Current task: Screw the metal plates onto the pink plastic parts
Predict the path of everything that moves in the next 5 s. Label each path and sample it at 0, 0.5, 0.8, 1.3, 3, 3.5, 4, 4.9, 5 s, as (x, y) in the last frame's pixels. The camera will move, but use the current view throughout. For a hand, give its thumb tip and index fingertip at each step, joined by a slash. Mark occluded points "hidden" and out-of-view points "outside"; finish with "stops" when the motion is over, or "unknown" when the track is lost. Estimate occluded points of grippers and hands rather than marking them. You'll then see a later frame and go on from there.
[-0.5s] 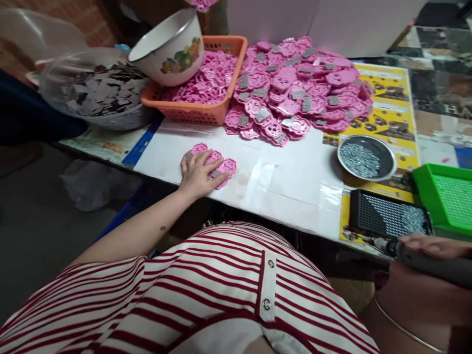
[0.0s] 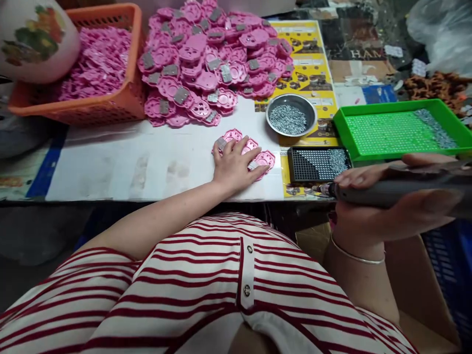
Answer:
dark grey electric screwdriver: (409, 189) (407, 180) (412, 175) (407, 141) (395, 170) (387, 162) (380, 155) (372, 144) (372, 140)
pink plastic part with metal plate: (262, 162) (266, 168) (270, 166) (277, 169) stops
pink plastic part with metal plate: (228, 143) (238, 141) (235, 143) stops
left hand: (266, 165)/(259, 151) (265, 175)/(266, 150) (264, 183)/(268, 167) (275, 176)/(274, 173) (280, 174)/(279, 168) (277, 177)/(278, 173) stops
right hand: (442, 181)/(411, 155) (435, 177)/(419, 150) (446, 168)/(433, 144) (410, 131)/(382, 120) (432, 169)/(343, 144) unknown

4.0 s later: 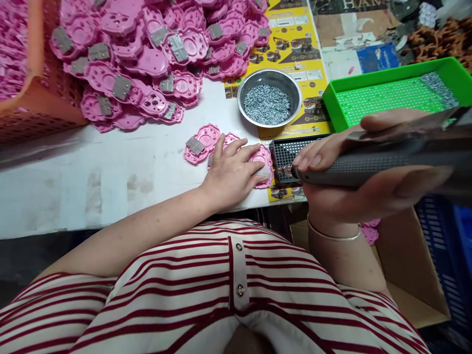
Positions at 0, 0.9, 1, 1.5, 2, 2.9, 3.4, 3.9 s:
dark grey electric screwdriver: (387, 157) (375, 138) (374, 133) (384, 130) (411, 121) hidden hidden (364, 164)
left hand: (263, 174)/(262, 168) (264, 172)/(264, 168) (264, 173)/(264, 168) (264, 174)/(264, 169) (264, 175)/(263, 171) (272, 181)/(276, 173) (270, 191)/(266, 164) (265, 184)/(264, 167)
right hand: (380, 158)/(358, 108) (357, 148)/(326, 112) (351, 141)/(315, 118) (375, 140)/(332, 109) (430, 106)/(384, 87) unknown

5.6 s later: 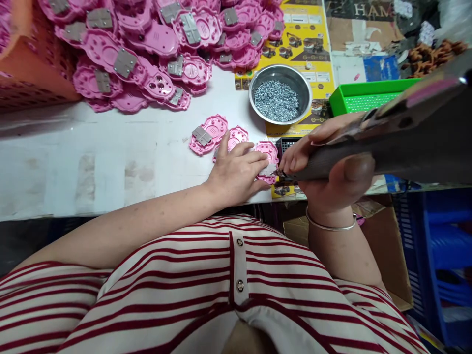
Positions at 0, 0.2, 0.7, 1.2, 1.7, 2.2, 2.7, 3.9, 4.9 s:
dark grey electric screwdriver: (383, 143) (411, 141) (413, 117) (399, 160) (381, 162) (371, 160) (378, 164) (379, 146) (421, 116)
right hand: (340, 164)/(310, 136) outside/(418, 98) (424, 98)/(384, 89) (441, 133)/(362, 102) (357, 169)/(327, 133) (374, 163)/(325, 133) (410, 157)/(348, 127) (321, 153)/(301, 140) (440, 90)/(383, 88)

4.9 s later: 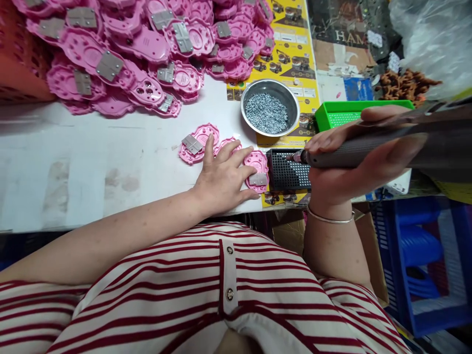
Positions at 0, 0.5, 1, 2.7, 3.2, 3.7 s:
dark grey electric screwdriver: (391, 143) (375, 160) (356, 181) (366, 187) (366, 187) (362, 178)
pink plastic part with metal plate: (198, 143) (198, 143) (198, 143) (203, 138) (202, 135) (202, 132)
left hand: (256, 191)/(254, 174) (263, 187)/(260, 186) (260, 191)/(256, 171) (226, 175)/(231, 154) (225, 164)/(228, 158) (219, 165)/(225, 159)

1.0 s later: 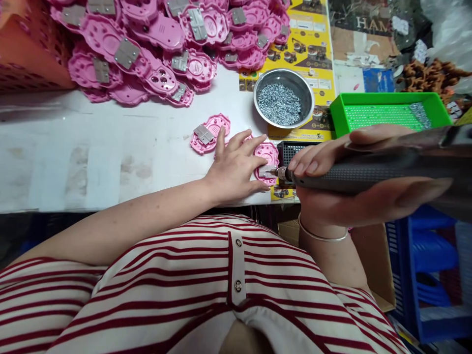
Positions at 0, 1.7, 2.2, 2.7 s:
dark grey electric screwdriver: (383, 169) (393, 177) (393, 178) (388, 169)
pink plastic part with metal plate: (210, 134) (217, 129) (215, 126) (215, 123)
left hand: (269, 185)/(267, 166) (236, 168)/(242, 147) (235, 157)/(239, 151) (230, 158)/(236, 152)
right hand: (388, 173)/(352, 128) outside/(412, 132) (437, 178)/(425, 141) (437, 173)/(411, 133)

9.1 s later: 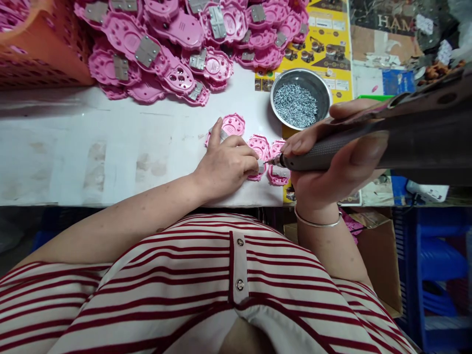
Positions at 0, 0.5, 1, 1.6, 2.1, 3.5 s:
dark grey electric screwdriver: (390, 131) (395, 111) (386, 153) hidden (385, 168) (384, 154)
left hand: (258, 164)/(254, 171) (255, 163)/(255, 171) (257, 165)/(258, 171) (260, 167)/(255, 172) (260, 166)/(254, 173) (259, 174)/(265, 155)

